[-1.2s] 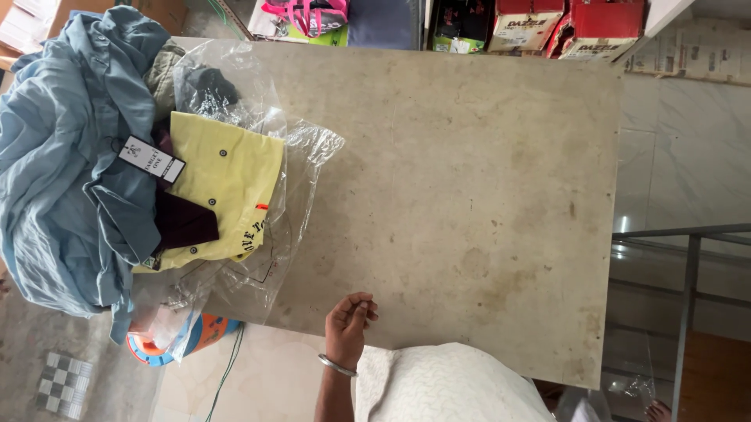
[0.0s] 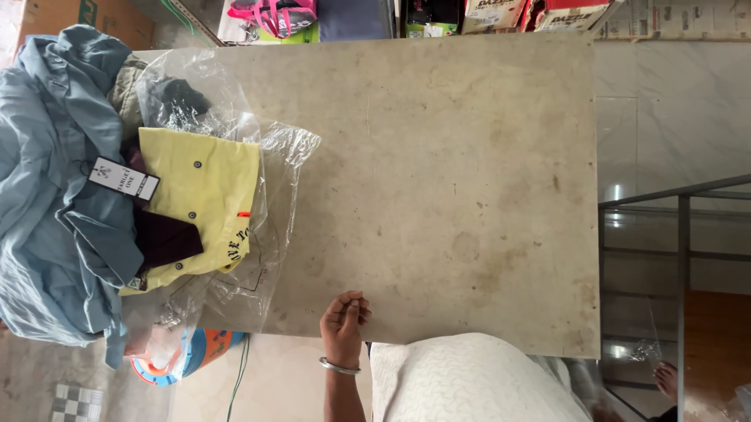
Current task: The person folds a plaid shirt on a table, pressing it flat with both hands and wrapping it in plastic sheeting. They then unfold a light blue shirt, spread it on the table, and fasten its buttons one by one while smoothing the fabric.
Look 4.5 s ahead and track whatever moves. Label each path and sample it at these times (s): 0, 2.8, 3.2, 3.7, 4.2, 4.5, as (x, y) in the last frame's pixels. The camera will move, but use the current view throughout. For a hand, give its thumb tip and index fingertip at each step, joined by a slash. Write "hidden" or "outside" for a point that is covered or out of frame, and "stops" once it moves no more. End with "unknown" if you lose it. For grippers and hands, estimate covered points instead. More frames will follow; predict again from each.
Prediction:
light blue button-up shirt: (35, 199) (35, 199) (25, 156) (143, 123) (438, 246) (443, 228)
right hand: outside/(674, 417) (464, 324)/(464, 329) (463, 324)/(465, 333) (455, 326)/(460, 332) (467, 317)/(476, 316) (450, 277)/(513, 252)

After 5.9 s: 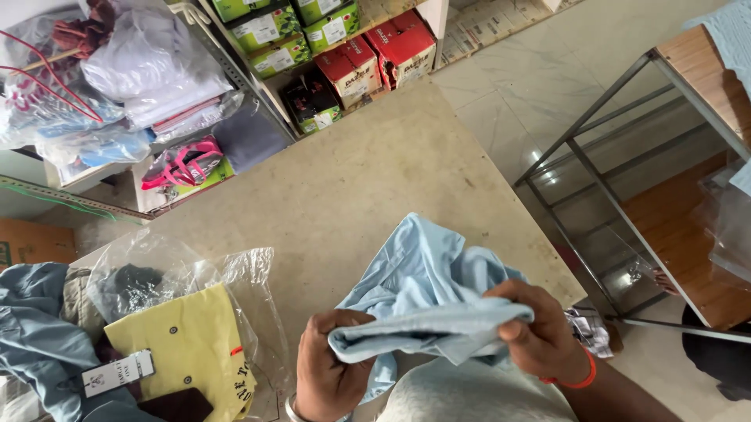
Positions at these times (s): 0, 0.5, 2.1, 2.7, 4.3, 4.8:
light blue button-up shirt: (425, 299) (403, 298) (413, 155) (411, 241) (429, 261) (428, 267)
left hand: (376, 339)/(352, 323) (293, 303)/(245, 284) (291, 108)/(227, 61) (374, 317)/(350, 288) (378, 288)/(368, 271) (368, 292)/(366, 279)
right hand: (505, 340)/(490, 313) (551, 241)/(545, 238) (485, 37)/outside (474, 296)/(463, 262) unknown

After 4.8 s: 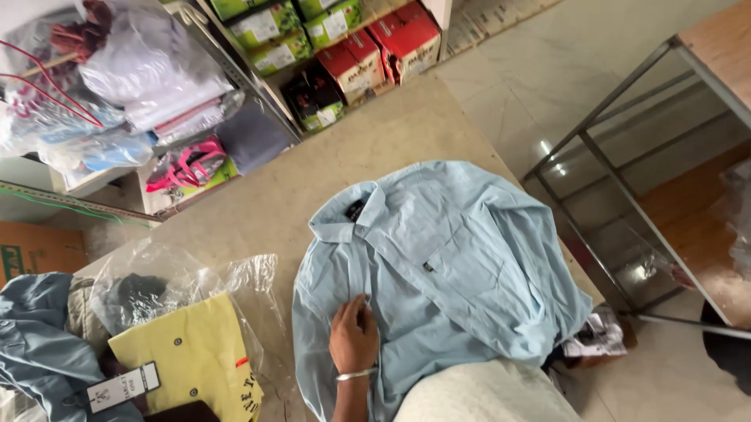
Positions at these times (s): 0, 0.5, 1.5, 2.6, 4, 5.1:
left hand: (367, 309)/(365, 295) (341, 306)/(343, 300) (379, 297)/(373, 292) (394, 287)/(399, 292) stops

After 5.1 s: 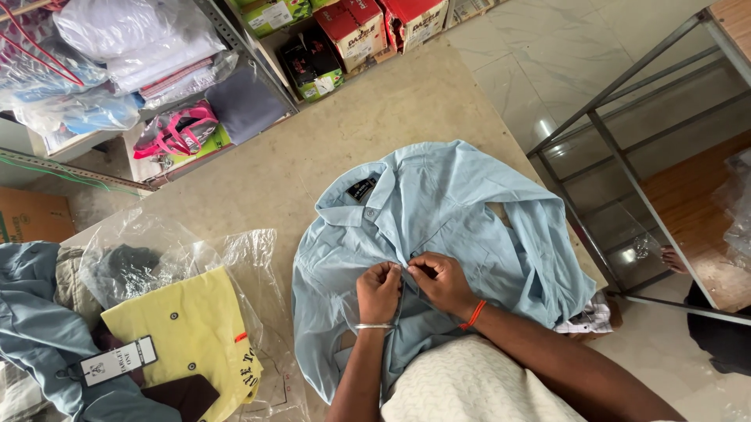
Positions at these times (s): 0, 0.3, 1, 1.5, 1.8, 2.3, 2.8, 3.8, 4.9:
light blue button-up shirt: (425, 260) (425, 259) (424, 260) (427, 259) (425, 258) (424, 257) (424, 258) (425, 253) (390, 193)
left hand: (397, 265)/(401, 273) (397, 266)/(402, 272) (399, 267)/(404, 274) (399, 266)/(404, 273) (398, 267)/(403, 273) (404, 265)/(404, 270) (398, 264)/(401, 268) (366, 249)/(342, 222) (334, 167)/(309, 144)
right hand: (410, 268)/(411, 267) (412, 267)/(410, 267) (412, 268)/(408, 267) (409, 271)/(405, 265) (407, 271)/(406, 263) (406, 269)/(407, 265) (404, 269)/(405, 264) (420, 228)/(432, 188) (389, 142)/(403, 110)

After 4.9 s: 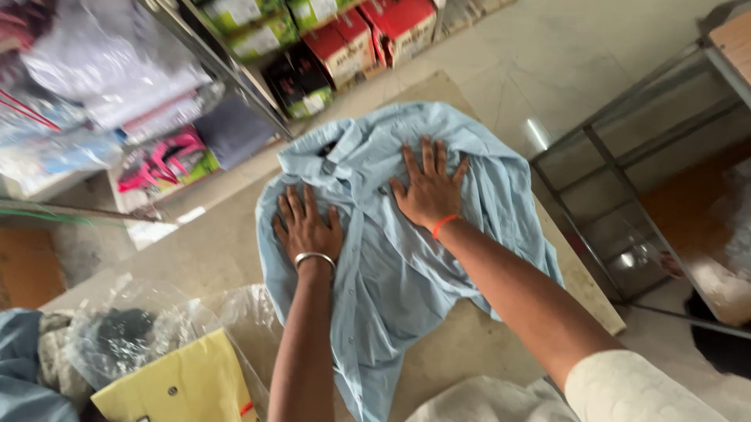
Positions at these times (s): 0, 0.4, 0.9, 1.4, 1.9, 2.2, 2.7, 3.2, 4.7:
light blue button-up shirt: (393, 229) (390, 223) (392, 230) (402, 242) (406, 270) (401, 263) (397, 244) (410, 266) (419, 297)
left hand: (332, 210)/(304, 186) (323, 212)/(306, 194) (399, 406)/(370, 401) (341, 417)/(327, 398) outside outside/(362, 398) (361, 350)/(359, 323) (324, 370)/(320, 358) (396, 413)/(375, 381)
right hand: (392, 182)/(406, 146) (396, 179)/(416, 133) (519, 343)/(551, 310) (550, 306)/(546, 290) (635, 300)/(659, 279) (523, 363)/(522, 324) (495, 265)/(487, 254) (515, 290)/(511, 265) (513, 370)/(513, 356)

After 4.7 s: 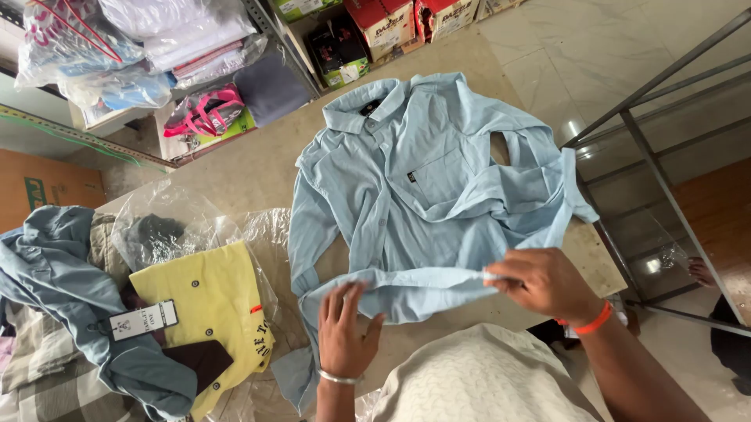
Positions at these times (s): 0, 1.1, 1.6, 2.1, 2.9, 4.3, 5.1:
light blue button-up shirt: (411, 211) (417, 220) (420, 218) (420, 218) (400, 168) (400, 186) (398, 180)
left hand: (382, 317)/(366, 285) (345, 306)/(348, 275) (345, 230)/(333, 206) (354, 197)/(332, 172) (346, 145)/(320, 118) (370, 324)/(364, 320) (410, 319)/(411, 307)
right hand: (488, 287)/(490, 277) (533, 247)/(551, 209) (631, 283)/(621, 264) (511, 204)/(524, 162) (437, 138)/(446, 106) (501, 257)/(501, 249) (525, 251)/(519, 235)

